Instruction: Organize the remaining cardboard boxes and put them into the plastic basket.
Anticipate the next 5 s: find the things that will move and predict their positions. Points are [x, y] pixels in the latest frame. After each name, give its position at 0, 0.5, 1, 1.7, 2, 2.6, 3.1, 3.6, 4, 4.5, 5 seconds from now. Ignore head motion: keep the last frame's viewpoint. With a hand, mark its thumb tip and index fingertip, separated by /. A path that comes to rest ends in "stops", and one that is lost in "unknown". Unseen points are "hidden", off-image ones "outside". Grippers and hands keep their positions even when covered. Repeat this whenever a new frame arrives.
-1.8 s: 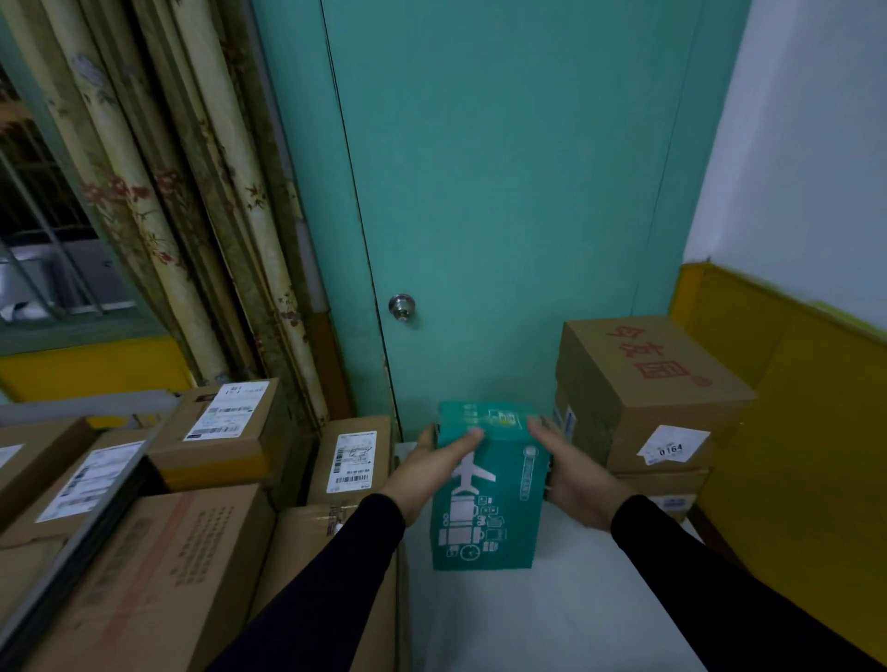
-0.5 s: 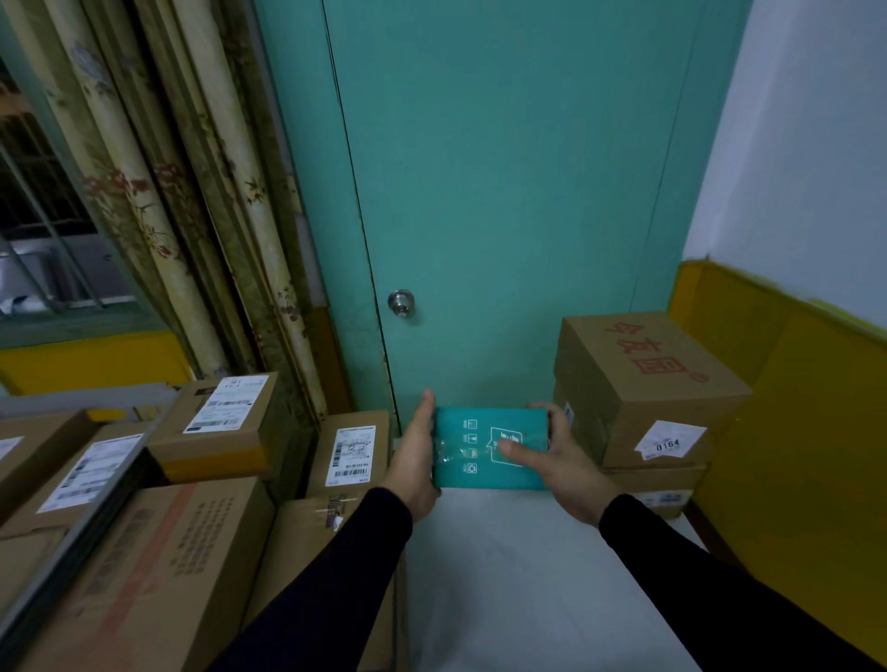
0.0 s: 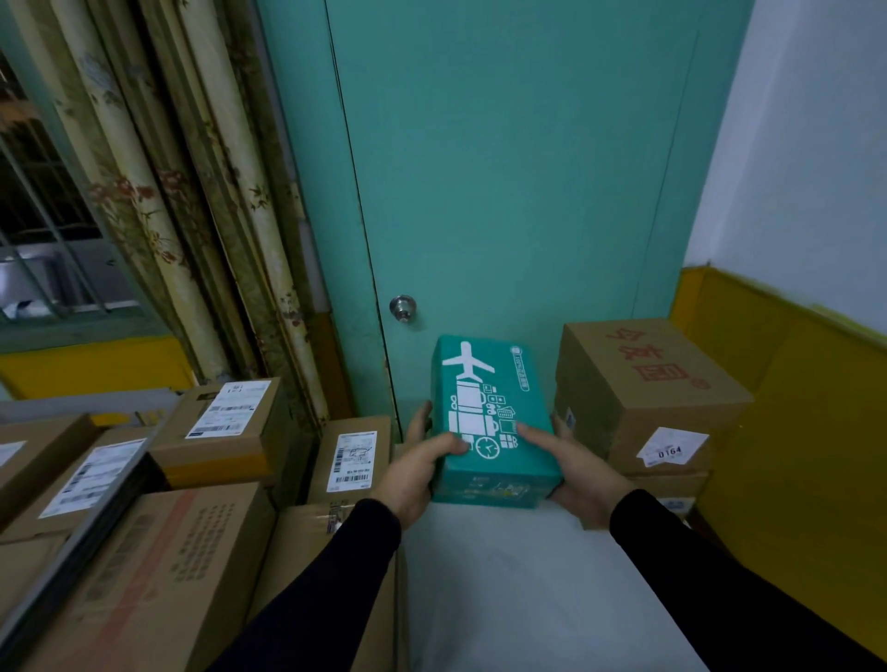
teal box with airplane print: [491, 421] [487, 424] [483, 438] [495, 465] [495, 470] [495, 456] [496, 462] [487, 464] [486, 464] [480, 448] [482, 444]
left hand: [472, 448]/[444, 403] [481, 449]/[456, 414] [464, 408]/[432, 419] [469, 405]/[450, 392] [471, 407]/[457, 399] [495, 431]/[471, 411] [484, 413]/[492, 424] [476, 405]/[480, 403] [476, 404]/[479, 405] [454, 414]/[472, 419] [472, 437]/[471, 416]
right hand: [507, 433]/[512, 412] [498, 443]/[500, 418] [498, 468]/[506, 425] [502, 409]/[516, 395] [502, 415]/[517, 400] [514, 405]/[540, 387] [512, 406]/[498, 410] [494, 402]/[489, 396] [493, 399]/[487, 396] [481, 411]/[472, 404] [475, 438]/[478, 404]

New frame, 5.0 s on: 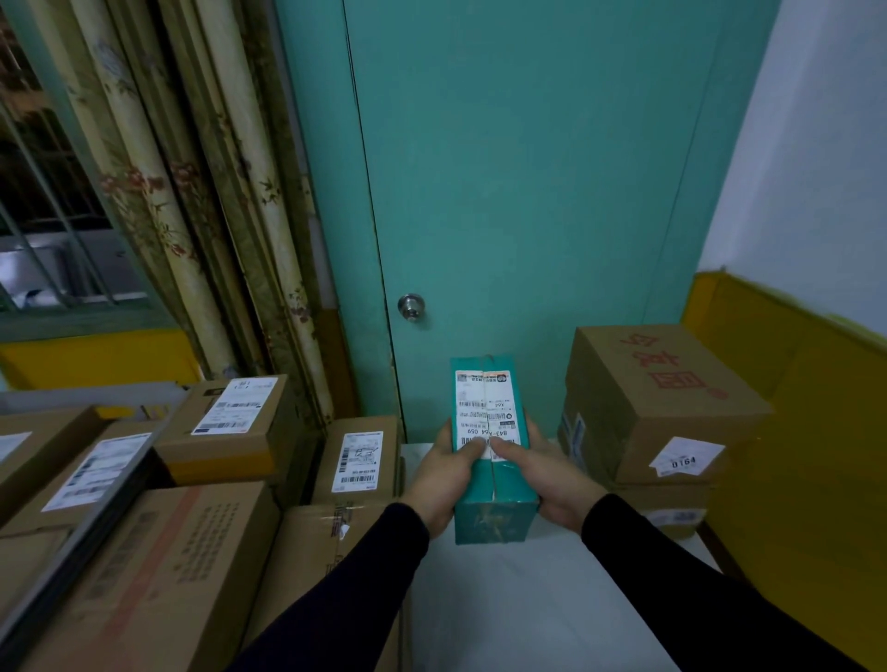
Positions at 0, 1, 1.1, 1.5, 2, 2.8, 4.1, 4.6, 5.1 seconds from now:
teal box with airplane print: [492, 449] [479, 444] [483, 437] [472, 415] [490, 425] [482, 463] [460, 433] [430, 385] [366, 392]
left hand: [483, 442]/[482, 420] [441, 425]/[440, 428] [412, 416]/[420, 420] [430, 405]/[452, 413] [478, 424]/[477, 406] [474, 400]/[468, 401] [449, 387]/[415, 376] [395, 427]/[371, 332] [331, 391]/[331, 383]
right hand: [485, 443]/[489, 408] [498, 405]/[487, 416] [511, 410]/[494, 417] [500, 403]/[491, 408] [485, 423]/[481, 410] [491, 396]/[483, 397] [475, 402]/[473, 414] [515, 345]/[467, 365] [434, 415]/[411, 371]

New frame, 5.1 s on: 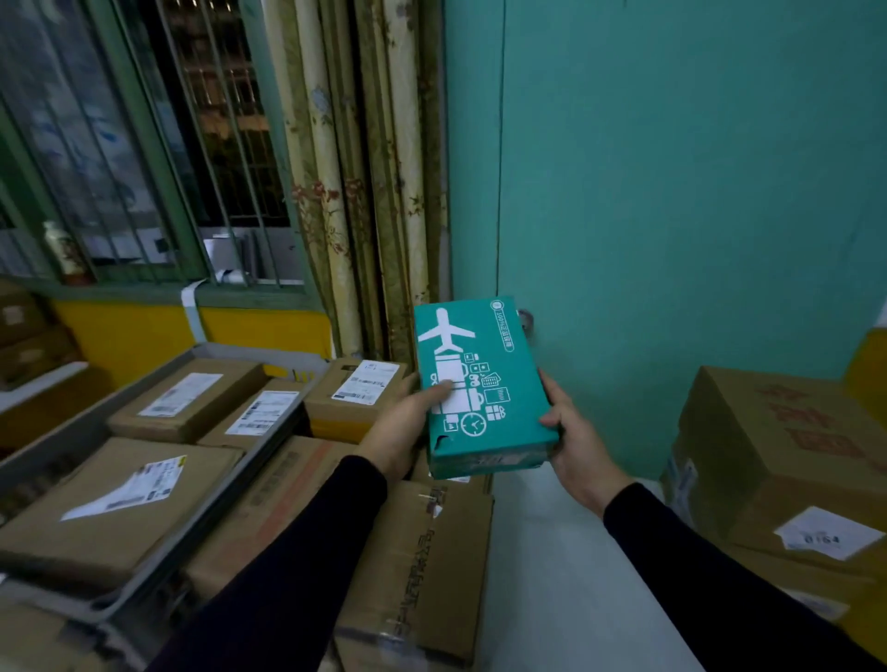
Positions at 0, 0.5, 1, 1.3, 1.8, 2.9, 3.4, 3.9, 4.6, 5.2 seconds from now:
teal box with airplane print: [481, 388] [367, 395] [228, 427] [186, 426] [151, 387] [216, 362] [129, 415] [240, 370] [248, 385] [240, 383]
left hand: [453, 381]/[452, 375] [316, 392]/[320, 393] [165, 439]/[139, 439] [57, 409]/[45, 428] outside/[22, 374] [91, 342]/[110, 337] outside/[12, 384] [136, 359]/[136, 356] [179, 358]/[181, 371] [157, 337]/[155, 334]
right hand: [539, 421]/[523, 377] [404, 378]/[402, 364] [283, 416]/[282, 404] [230, 380]/[233, 381] [160, 425]/[167, 340] [205, 351]/[250, 301] [113, 384]/[165, 344] [269, 331]/[281, 318] [221, 352]/[265, 341] [229, 339]/[257, 358]

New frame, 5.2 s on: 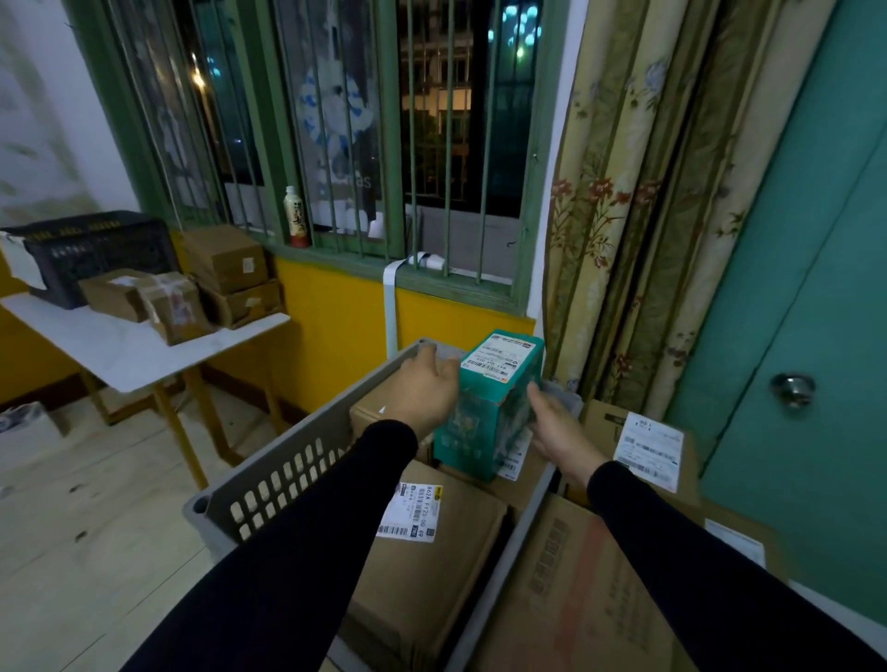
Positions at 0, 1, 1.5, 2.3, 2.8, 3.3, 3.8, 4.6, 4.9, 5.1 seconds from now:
teal box with airplane print: [488, 405] [684, 540] stops
left hand: [450, 351]/[435, 340] outside outside outside outside outside outside outside outside outside
right hand: [523, 369]/[518, 384] outside outside unknown

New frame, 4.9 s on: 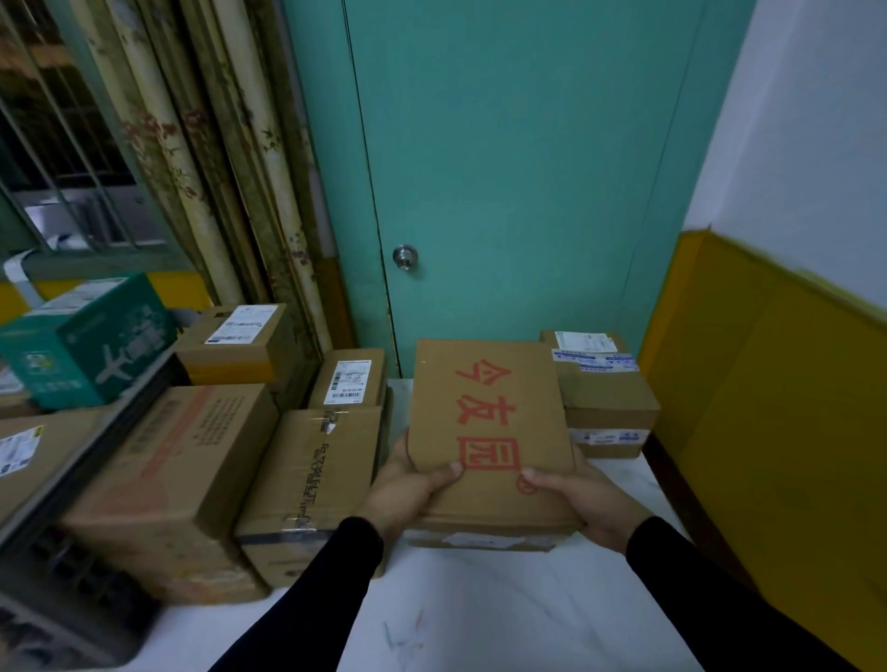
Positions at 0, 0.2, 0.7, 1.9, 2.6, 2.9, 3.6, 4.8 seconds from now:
cardboard box with red Chinese characters: [491, 443] [493, 446] [499, 438] [492, 461] [489, 449] [492, 454] [481, 467] [480, 411]
left hand: [462, 468]/[437, 431] [465, 468]/[442, 432] [457, 423]/[423, 430] [425, 377]/[433, 388] [459, 436]/[440, 427] [457, 435]/[442, 425] [390, 372]/[415, 413] [449, 451]/[428, 406]
right hand: [517, 474]/[528, 439] [519, 471]/[530, 437] [545, 430]/[556, 416] [575, 378]/[540, 388] [514, 435]/[519, 417] [517, 438]/[523, 419] [576, 393]/[523, 399] [510, 449]/[526, 398]

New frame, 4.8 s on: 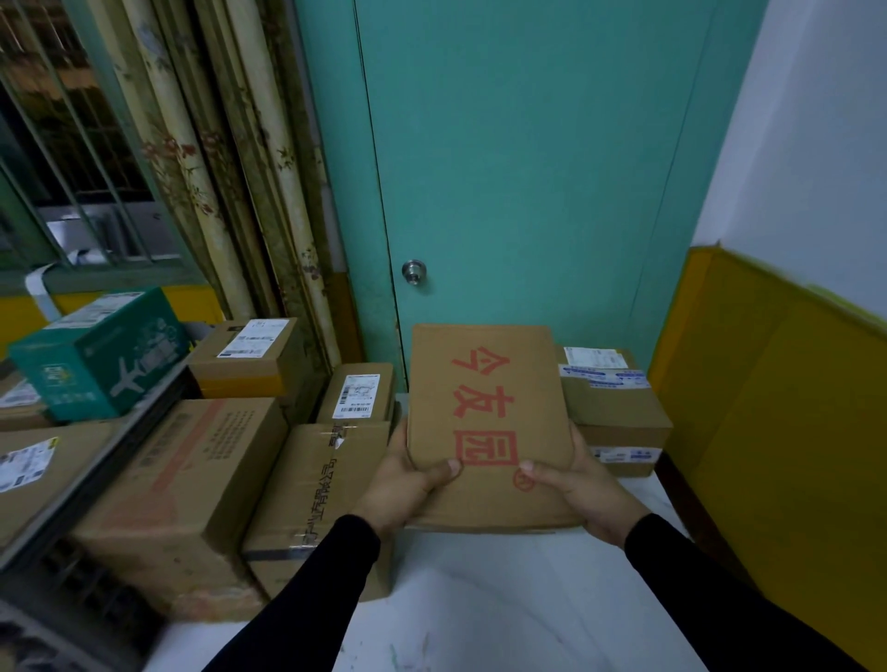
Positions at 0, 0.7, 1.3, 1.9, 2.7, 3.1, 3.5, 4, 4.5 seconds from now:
cardboard box with red Chinese characters: [489, 428] [488, 462] [485, 461] [464, 414] [512, 400] [500, 407] [496, 410] [495, 452] [493, 453]
left hand: [457, 468]/[436, 423] [444, 413]/[429, 413] [439, 412]/[425, 406] [390, 379]/[380, 380] [486, 387]/[477, 383] [470, 392]/[462, 389] [470, 398]/[457, 390] [468, 382]/[454, 381] [464, 387]/[451, 381]
right hand: [519, 467]/[535, 415] [520, 415]/[529, 397] [532, 400]/[524, 395] [535, 390]/[510, 410] [536, 385]/[540, 375] [521, 395]/[522, 378] [515, 400]/[522, 383] [515, 389]/[520, 374] [516, 392]/[517, 377]

